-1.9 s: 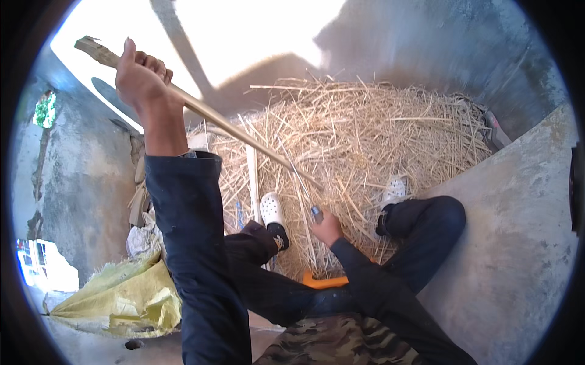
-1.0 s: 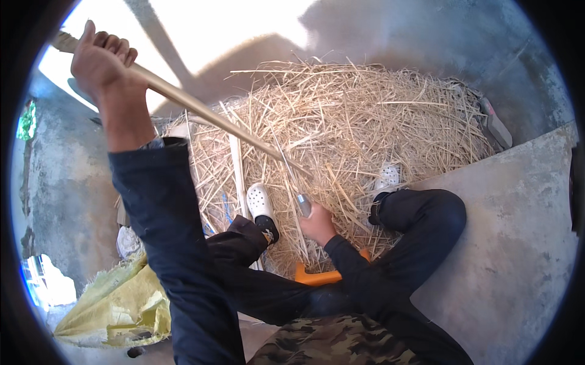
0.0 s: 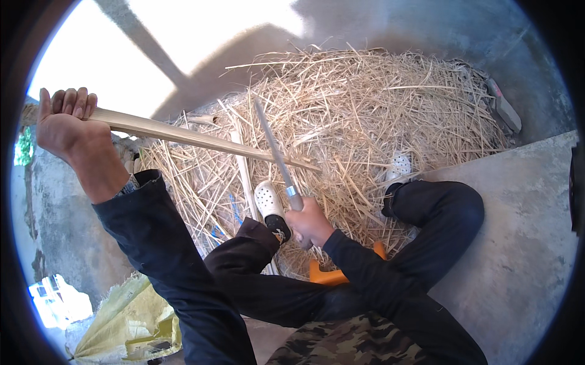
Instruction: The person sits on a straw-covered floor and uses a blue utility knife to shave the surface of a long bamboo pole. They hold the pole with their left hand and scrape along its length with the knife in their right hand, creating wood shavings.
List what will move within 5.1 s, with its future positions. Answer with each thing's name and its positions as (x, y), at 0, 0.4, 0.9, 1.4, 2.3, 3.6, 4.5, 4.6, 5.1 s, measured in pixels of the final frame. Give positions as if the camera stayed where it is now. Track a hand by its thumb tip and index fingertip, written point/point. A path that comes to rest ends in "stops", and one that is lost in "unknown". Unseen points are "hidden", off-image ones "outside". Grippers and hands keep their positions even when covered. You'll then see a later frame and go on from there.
long split bamboo pole: (197, 139) (189, 139) (205, 206) (189, 205) (166, 165) (176, 135) (162, 153) (164, 151) (161, 169)
long steel machete: (282, 169) (304, 174) (291, 184) (293, 190) (286, 162) (331, 185) (297, 193) (267, 170) (246, 173)
right hand: (283, 213)/(284, 207) (314, 210)/(321, 197) (305, 225)/(311, 217) (303, 229)/(305, 227) (311, 219)/(317, 214) (333, 212)/(334, 208) (312, 246)/(312, 254) (293, 250)/(297, 246) (274, 238)/(277, 224)

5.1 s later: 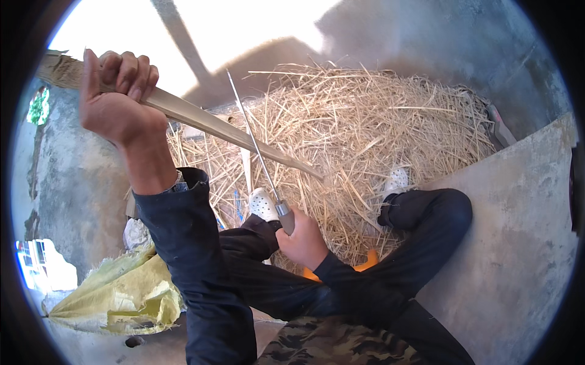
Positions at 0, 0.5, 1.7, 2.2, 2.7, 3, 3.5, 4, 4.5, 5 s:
long split bamboo pole: (210, 124) (239, 118) (225, 127) (216, 129) (220, 133) (213, 134) (213, 138) (219, 128) (225, 135) (213, 139)
long steel machete: (262, 162) (273, 159) (299, 188) (295, 186) (285, 195) (300, 189) (255, 186) (276, 175) (296, 180) (255, 190)
left hand: (87, 50)/(110, 78) (97, 36)/(117, 58) (85, 52)/(108, 79) (82, 63)/(107, 86) (88, 61)/(111, 90) (86, 64)/(108, 93) (87, 73)/(104, 100) (88, 56)/(107, 88) (77, 63)/(98, 93) (75, 82)/(92, 105)
right hand: (279, 223)/(283, 212) (302, 222)/(306, 209) (308, 253)/(308, 247) (309, 241)/(312, 228) (306, 244)/(310, 225) (311, 236)/(314, 224) (296, 244)/(298, 231) (299, 236)/(307, 227) (300, 228)/(305, 215) (293, 231)/(297, 221)

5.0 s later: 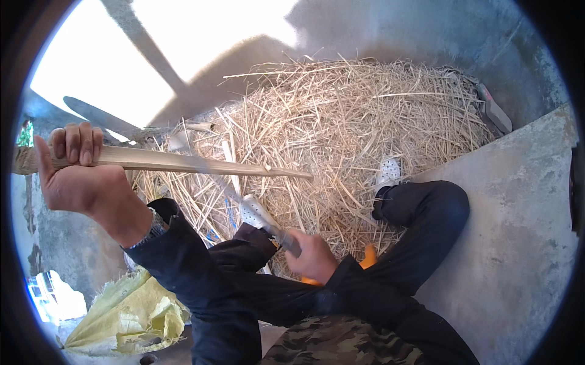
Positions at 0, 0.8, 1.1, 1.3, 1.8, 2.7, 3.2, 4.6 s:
long split bamboo pole: (183, 163) (184, 161) (183, 144) (170, 149) (173, 125) (200, 108) (185, 118) (182, 143)
long steel machete: (241, 201) (282, 180) (272, 191) (280, 175) (286, 170) (307, 184) (299, 182) (242, 168)
left hand: (43, 132)/(62, 151) (41, 123)/(66, 147) (57, 95)/(74, 124) (60, 99)/(73, 127) (85, 49)/(93, 83) (108, 12)/(112, 42) (78, 58)/(89, 77) (49, 114)/(70, 130)
right hand: (284, 238)/(288, 227) (291, 229)/(299, 222) (291, 229)/(300, 218) (294, 220)/(304, 210) (310, 225)/(312, 216) (314, 209)/(316, 203) (306, 203)/(312, 194) (273, 220)/(280, 204)

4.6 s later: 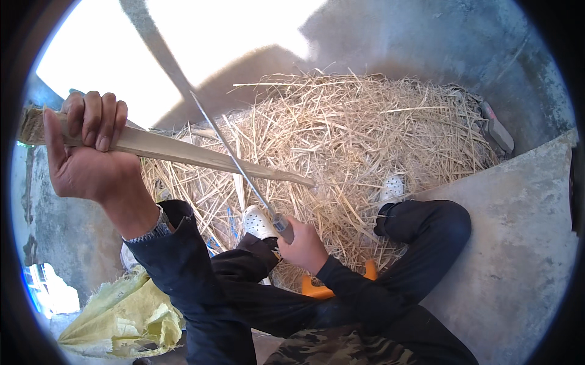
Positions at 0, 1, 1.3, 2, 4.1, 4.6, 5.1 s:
long split bamboo pole: (197, 155) (189, 150) (193, 140) (191, 130) hidden (166, 197) (169, 197)
long steel machete: (249, 180) (271, 185) (312, 197) (294, 167) (397, 196) (407, 237) (393, 253)
left hand: (51, 109)/(74, 130) (55, 99)/(77, 122) (71, 77)/(88, 102) (76, 56)/(93, 84) unknown
right hand: (277, 234)/(284, 218) (300, 227)/(303, 219) (318, 227)/(322, 220) (310, 210)/(312, 204) (407, 274)/(410, 255) (404, 276)/(408, 271) (385, 296)/(394, 289)

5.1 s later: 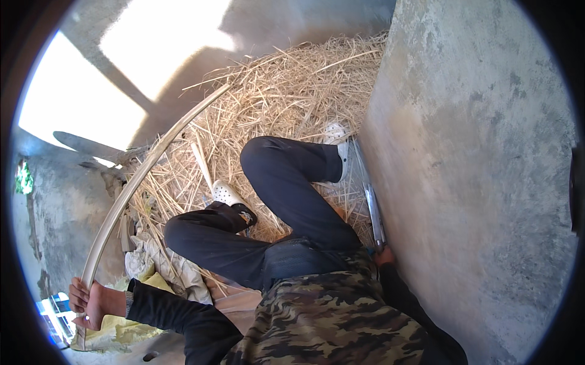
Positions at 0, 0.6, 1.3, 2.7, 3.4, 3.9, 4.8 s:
long split bamboo pole: (137, 178) (146, 174) (168, 173) (218, 115) (232, 120) (235, 126) (217, 161)
blue utility knife: hidden hidden (298, 116) (247, 75) (256, 101) (259, 104) (243, 130)
left hand: (77, 322)/(83, 313) (77, 316)/(84, 307) (110, 314)/(120, 307) (227, 113)/(234, 117) (238, 123)/(242, 118) (242, 135)/(247, 125) (223, 180)/(232, 172)
right hand: (376, 247)/(383, 239) (355, 229)/(360, 223) (285, 109)/(290, 128) (228, 84)/(254, 81) (240, 118)/(265, 101) (245, 124)/(255, 105) (227, 151)/(251, 129)

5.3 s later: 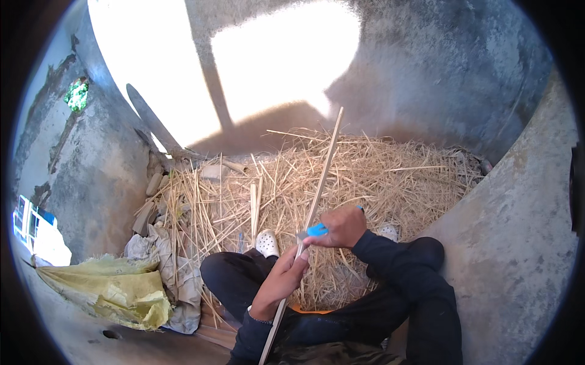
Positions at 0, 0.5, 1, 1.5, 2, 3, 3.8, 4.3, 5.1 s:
long split bamboo pole: (305, 233) (303, 237) (317, 242) (328, 225) (335, 217) (311, 225) (318, 229) (337, 229) (350, 229)
blue utility knife: (326, 225) (334, 209) (360, 173) (379, 135) (400, 149) (343, 194) (358, 175) (388, 143) (406, 151)
left hand: (308, 255)/(314, 255) (305, 263)/(309, 251) (309, 283)/(313, 269) (319, 271)/(324, 261) (318, 269)/(327, 261) (308, 258)/(316, 251) (312, 269)/(315, 264) (321, 283)/(324, 273) (317, 278)/(329, 274)
right hand: (307, 237)/(337, 225) (312, 224)/(340, 215) (342, 178)/(365, 177) (363, 138)/(382, 137) (392, 136)/(402, 155) (319, 209)/(345, 207) (334, 185)/(363, 183) (370, 146)/(391, 147) (396, 133)/(401, 152)

